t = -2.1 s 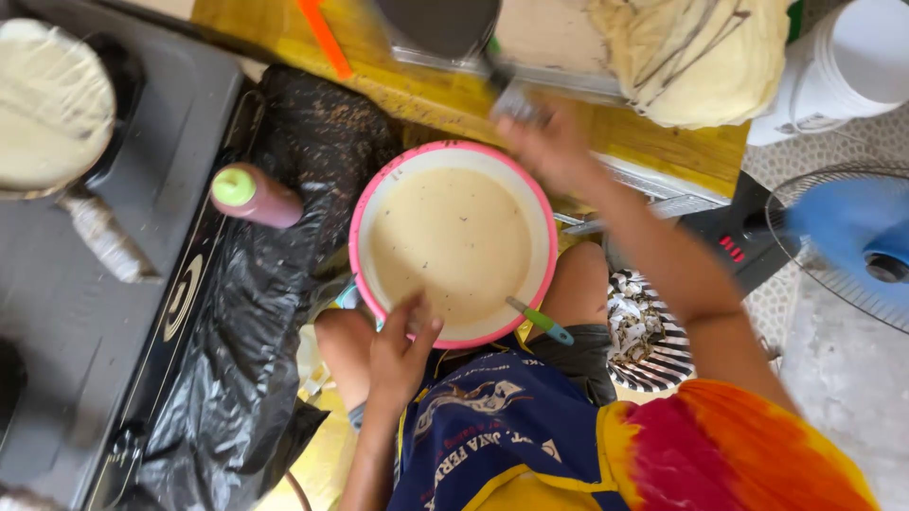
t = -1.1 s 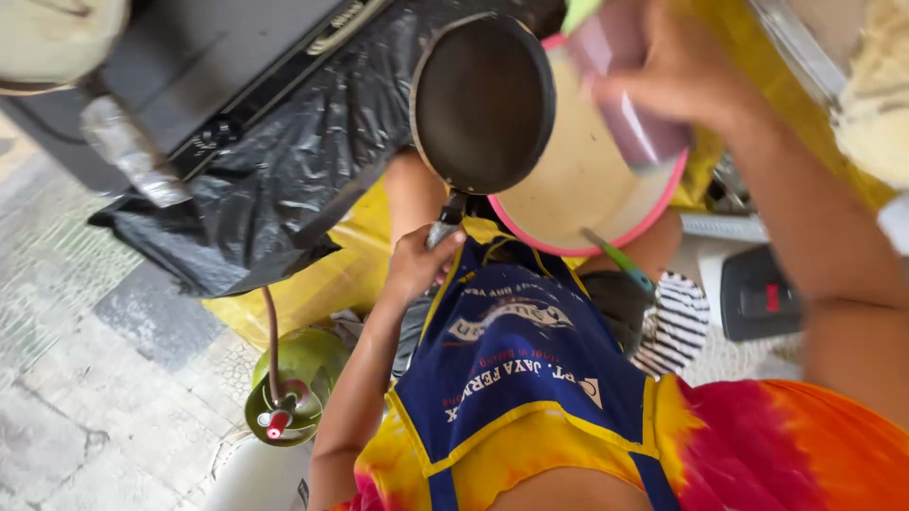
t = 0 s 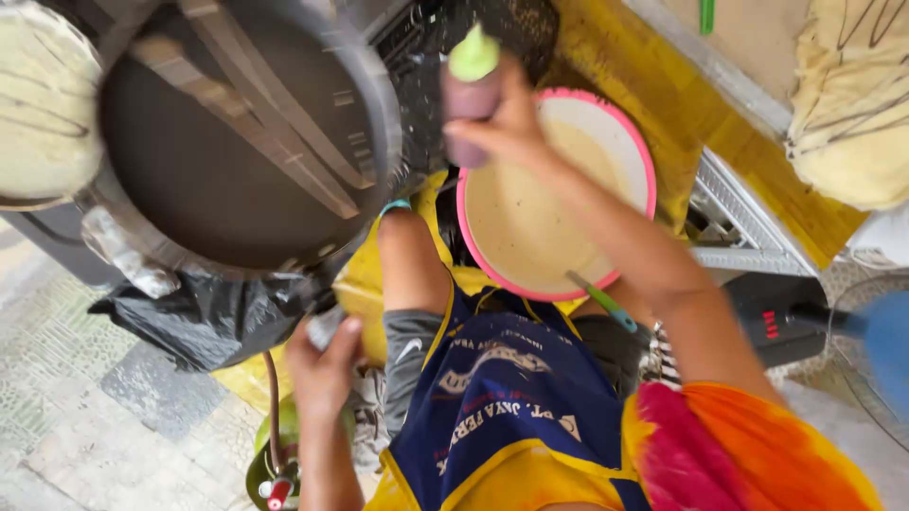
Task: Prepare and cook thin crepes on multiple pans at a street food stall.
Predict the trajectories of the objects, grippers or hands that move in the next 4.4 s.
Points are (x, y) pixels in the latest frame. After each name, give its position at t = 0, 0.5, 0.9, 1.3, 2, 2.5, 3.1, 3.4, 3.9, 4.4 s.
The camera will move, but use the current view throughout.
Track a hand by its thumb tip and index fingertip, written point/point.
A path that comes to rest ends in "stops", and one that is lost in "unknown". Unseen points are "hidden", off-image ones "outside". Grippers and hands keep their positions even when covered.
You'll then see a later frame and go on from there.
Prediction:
black crepe pan with wrapped handle: (241, 131) (425, 146) (510, 181) (528, 158) (507, 134) (561, 124) (580, 198) (588, 193) (566, 192) (566, 188)
squeeze bottle with green cap: (472, 99) (399, 85) stops
ladle with green handle: (599, 298) (609, 269) (617, 247) (657, 245) (638, 171) (632, 217) (658, 213) (668, 211) (619, 265) (597, 286)
left hand: (356, 319)/(353, 332) (448, 316)/(436, 325) (488, 288)/(470, 304) (482, 244)/(453, 242) (475, 234)/(476, 256) (540, 236)/(536, 256) (541, 291)/(523, 298) (540, 296)/(526, 306) (486, 270)/(477, 278) (474, 269)/(476, 273)
right hand: (450, 127)/(486, 59) (560, 263)/(565, 239) (649, 267)/(646, 272) (724, 289)/(718, 268) (689, 243)/(705, 210) (693, 293)/(701, 262) (693, 285)/(714, 260) (705, 286)/(727, 263) (660, 305)/(654, 289) (606, 304)/(612, 293)

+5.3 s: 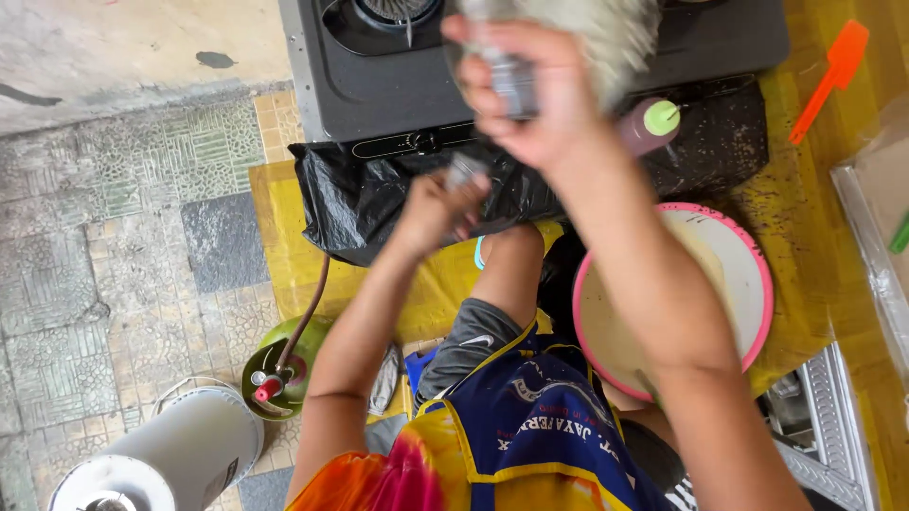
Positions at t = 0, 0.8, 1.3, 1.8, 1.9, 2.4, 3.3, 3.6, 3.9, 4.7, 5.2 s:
black crepe pan with wrapped handle: (596, 43) (330, 6) outside stops
black crepe pan with wrapped handle: (497, 35) outside outside outside (890, 212) (440, 120) (696, 332) (706, 320) (644, 205) (654, 260) (685, 268)
squeeze bottle with green cap: (648, 126) (648, 126) (648, 126) (648, 126) (648, 126) (648, 126) (774, 387) (779, 431) (807, 277) (638, 133) (638, 133)
ladle with green handle: hidden (672, 407) (672, 407) (672, 407) (672, 407) (672, 407) (672, 407) (672, 407) (672, 407) (666, 389) (764, 405)
left hand: (485, 183)/(476, 197) (394, 70)/(398, 100) unknown
right hand: (497, 39)/(458, 36) outside outside outside (861, 313)/(835, 313) (596, 166)/(665, 152) (726, 380)/(780, 369) (738, 410)/(768, 401) (777, 258)/(821, 256) (673, 406)/(681, 410) (813, 467)/(812, 464)

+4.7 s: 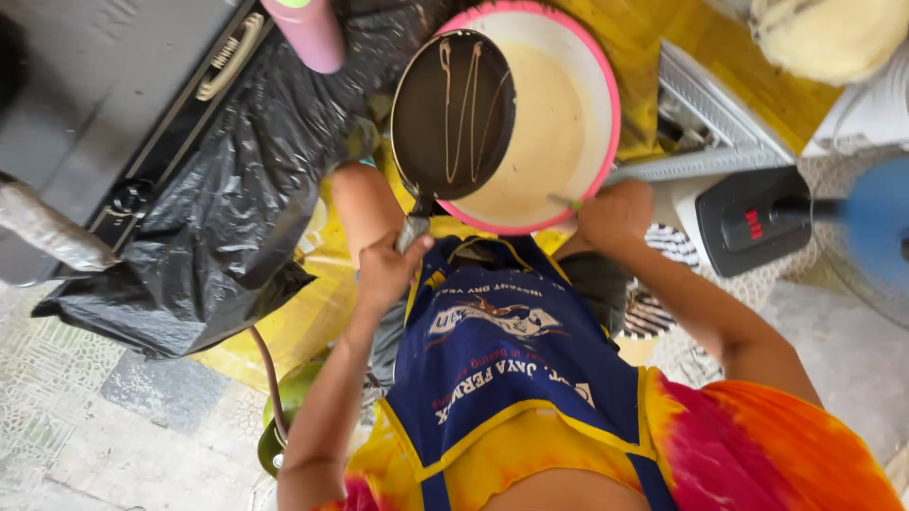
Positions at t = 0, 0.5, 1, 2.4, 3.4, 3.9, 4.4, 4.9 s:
black crepe pan with wrapped handle: (453, 114) (492, 95) (488, 74) (548, 113) (548, 133) (542, 112) (510, 107) outside
ladle with green handle: (568, 203) (641, 153) (584, 108) (593, 111) (574, 205) (566, 215) (573, 219) (581, 223)
left hand: (427, 236)/(411, 258) (432, 189)/(397, 195) (441, 152)/(436, 183) (490, 194)/(475, 212) (450, 192)/(433, 198) (447, 198)/(437, 198) (467, 216)/(454, 226) outside
right hand: (580, 213)/(588, 211) (704, 174)/(704, 170) (650, 160)/(644, 125) (629, 177)/(644, 145) (596, 217)/(596, 206) (564, 230)/(574, 212) outside unknown

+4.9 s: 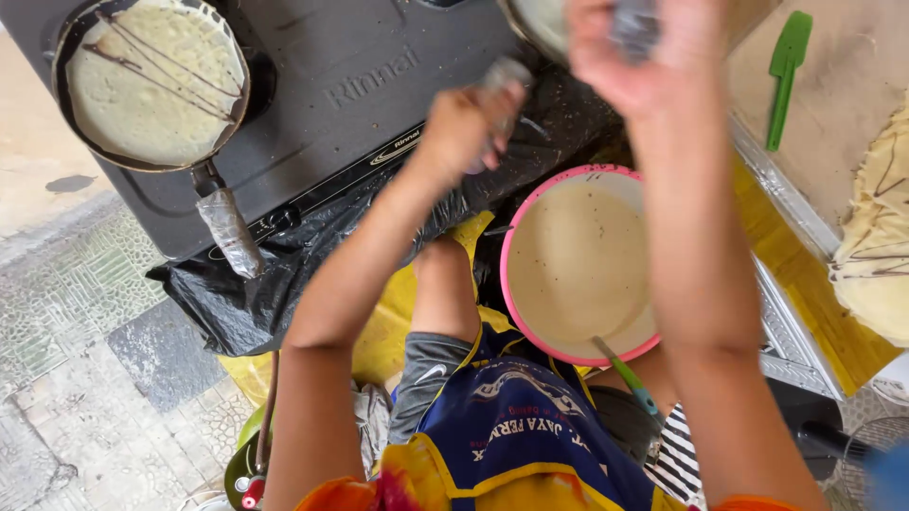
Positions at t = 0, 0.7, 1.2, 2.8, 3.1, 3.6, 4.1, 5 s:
black crepe pan with wrapped handle: (655, 150) (893, 231) outside (506, 240) (621, 295) (626, 260) (308, 194) (608, 255)
black crepe pan with wrapped handle: (540, 21) outside (443, 82) stops
squeeze bottle with green cap: (494, 138) (494, 138) (494, 138) (632, 239) (691, 312) (728, 361) (485, 140) (486, 138)
ladle with green handle: (625, 373) (625, 373) (625, 373) (625, 373) (625, 373) (625, 373) (625, 373) (716, 334)
left hand: (518, 91)/(510, 118) (424, 30)/(438, 56) (428, 57)/(432, 94) (467, 342)/(454, 363) (545, 357)/(530, 370) (542, 343)/(532, 354) (411, 358)/(411, 363) (521, 308)/(487, 304)

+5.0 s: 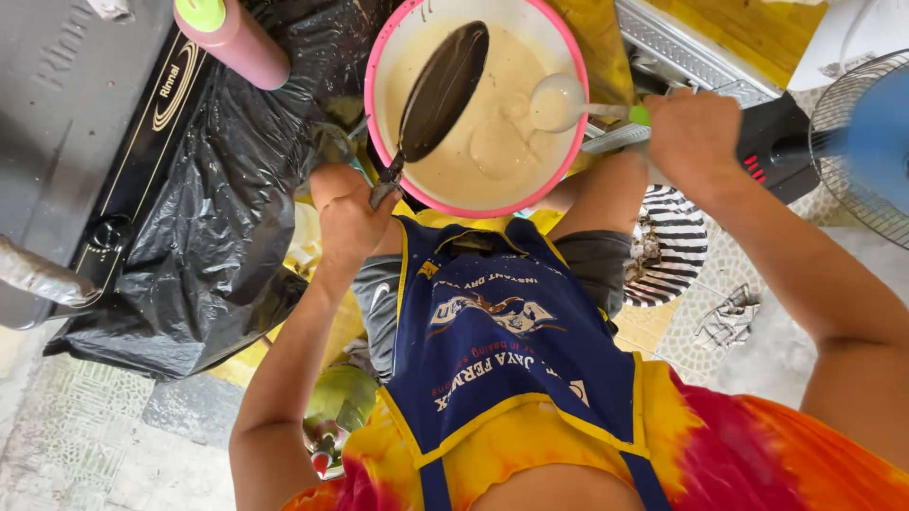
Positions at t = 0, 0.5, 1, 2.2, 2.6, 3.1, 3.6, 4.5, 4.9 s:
black crepe pan with wrapped handle: (40, 273) (40, 273) (40, 273) (40, 273) (40, 273) (40, 273) (40, 273) outside outside
black crepe pan with wrapped handle: (443, 91) (435, 59) (399, 54) (491, 83) (448, 72) (461, 119) (449, 105) outside outside
ladle with green handle: (604, 109) (530, 87) (508, 21) (554, 83) (584, 95) (536, 183) (544, 191) (558, 206) (558, 206)
left hand: (398, 196)/(367, 210) (397, 155)/(395, 182) (377, 166)/(394, 195) (445, 197)/(437, 215) (409, 189)/(385, 191) (389, 199)/(394, 204) (415, 193)/(404, 202) (64, 239)/(109, 254) (11, 254)/(48, 252)
right hand: (668, 133)/(649, 106) (605, 131)/(591, 95) (584, 72)/(564, 35) (612, 147)/(616, 111) (622, 149)/(627, 126) (557, 198)/(561, 187) (477, 206)/(483, 178) outside (557, 82)/(495, 54)

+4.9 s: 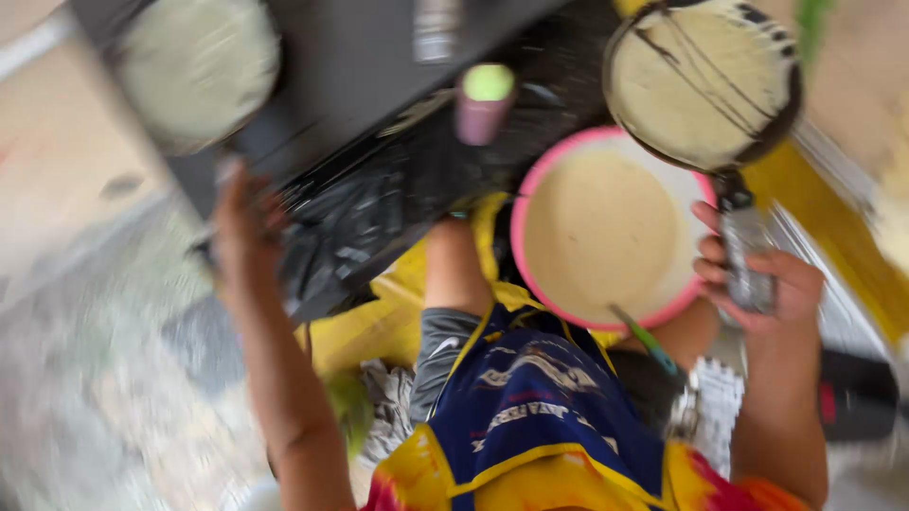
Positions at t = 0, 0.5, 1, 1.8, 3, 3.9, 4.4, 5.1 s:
black crepe pan with wrapped handle: (702, 82) outside outside (281, 175) (624, 245) (543, 200) (598, 215) (603, 183)
black crepe pan with wrapped handle: (195, 68) (206, 95) stops
squeeze bottle with green cap: (484, 102) (484, 102) (484, 102) (471, 96) (722, 333) (461, 118) stops
ladle with green handle: (643, 338) (643, 338) (643, 338) (643, 338) (643, 338) (620, 317) (713, 287) (686, 230)
left hand: (240, 169)/(259, 178) (297, 273)/(335, 259) (415, 244)/(441, 245) (374, 333)/(367, 334) (547, 316)/(529, 334) (489, 319)/(470, 330) (524, 279)/(490, 278) (542, 235)/(525, 260)
right hand: (758, 261)/(700, 211) outside outside (457, 118)/(501, 67) (671, 309)/(708, 291) (613, 320)/(625, 314) (765, 335)/(765, 327) (746, 307)/(753, 273)

